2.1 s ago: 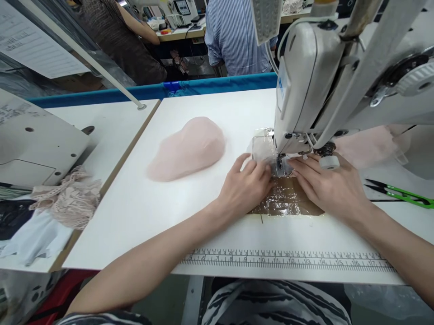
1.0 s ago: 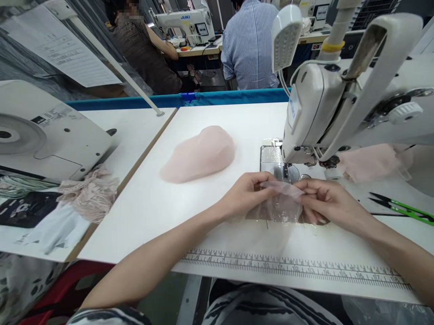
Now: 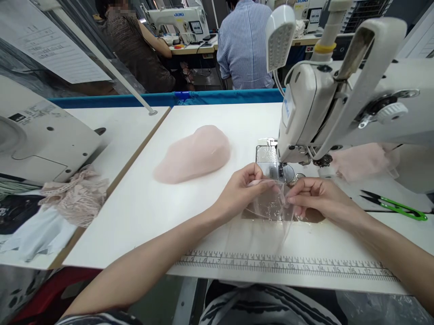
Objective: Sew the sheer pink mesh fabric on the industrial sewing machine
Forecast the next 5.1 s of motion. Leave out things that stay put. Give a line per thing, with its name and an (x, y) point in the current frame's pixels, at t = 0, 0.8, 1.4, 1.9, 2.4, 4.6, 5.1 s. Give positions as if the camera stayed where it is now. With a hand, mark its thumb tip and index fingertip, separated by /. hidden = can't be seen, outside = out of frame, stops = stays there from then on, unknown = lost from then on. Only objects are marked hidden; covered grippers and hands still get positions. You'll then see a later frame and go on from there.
sheer pink mesh fabric piece: (273, 215) (273, 219) (271, 220) (271, 221) (273, 222) hidden (272, 226)
left hand: (275, 182)/(260, 185) (282, 198)/(275, 188) (278, 193)/(285, 192) (279, 193)/(280, 193) (285, 196)/(278, 197) unknown
right hand: (286, 199)/(288, 201) (286, 197)/(289, 199) (284, 197)/(286, 200) (288, 197)/(284, 193) (287, 202)/(283, 195) unknown

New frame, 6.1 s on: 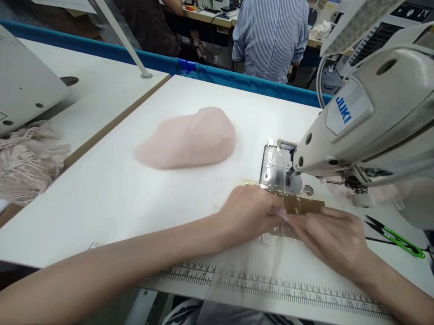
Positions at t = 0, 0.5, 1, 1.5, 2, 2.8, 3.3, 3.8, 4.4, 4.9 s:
sheer pink mesh fabric piece: (266, 246) (282, 232) (286, 219) (288, 216) (289, 216) (290, 216) (289, 213) (284, 207) (291, 207) (296, 195)
left hand: (274, 213)/(279, 218) (280, 205)/(285, 204) (288, 210)/(288, 196) (291, 203)/(291, 189) (292, 207)/(292, 191) (294, 209)/(294, 190) (293, 207)/(293, 188) (277, 271)/(277, 235) (272, 200)/(280, 213) (294, 198)/(282, 201)
right hand: (297, 220)/(292, 224) (292, 199)/(292, 204) (306, 208)/(291, 196) (307, 204)/(296, 190) (310, 206)/(296, 192) (310, 205)/(296, 190) (311, 206)/(298, 188) (315, 222)/(293, 218) (309, 214)/(299, 216) (320, 199)/(314, 203)

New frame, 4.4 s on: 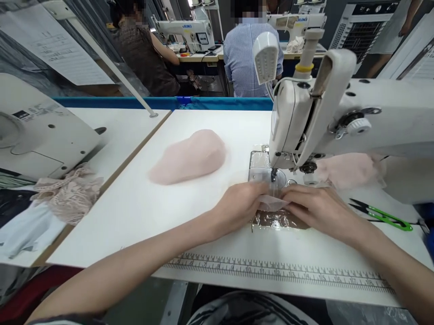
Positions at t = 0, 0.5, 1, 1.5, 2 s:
sheer pink mesh fabric piece: (273, 199) (276, 187) (274, 202) (270, 194) (272, 190)
left hand: (255, 194)/(263, 204) (275, 190)/(269, 196) (276, 210)/(275, 207) (265, 216)/(277, 207) (263, 212)/(277, 201)
right hand: (289, 202)/(283, 206) (295, 187)/(292, 192) (291, 201)/(285, 207) (294, 203)/(283, 211) (291, 198)/(281, 205)

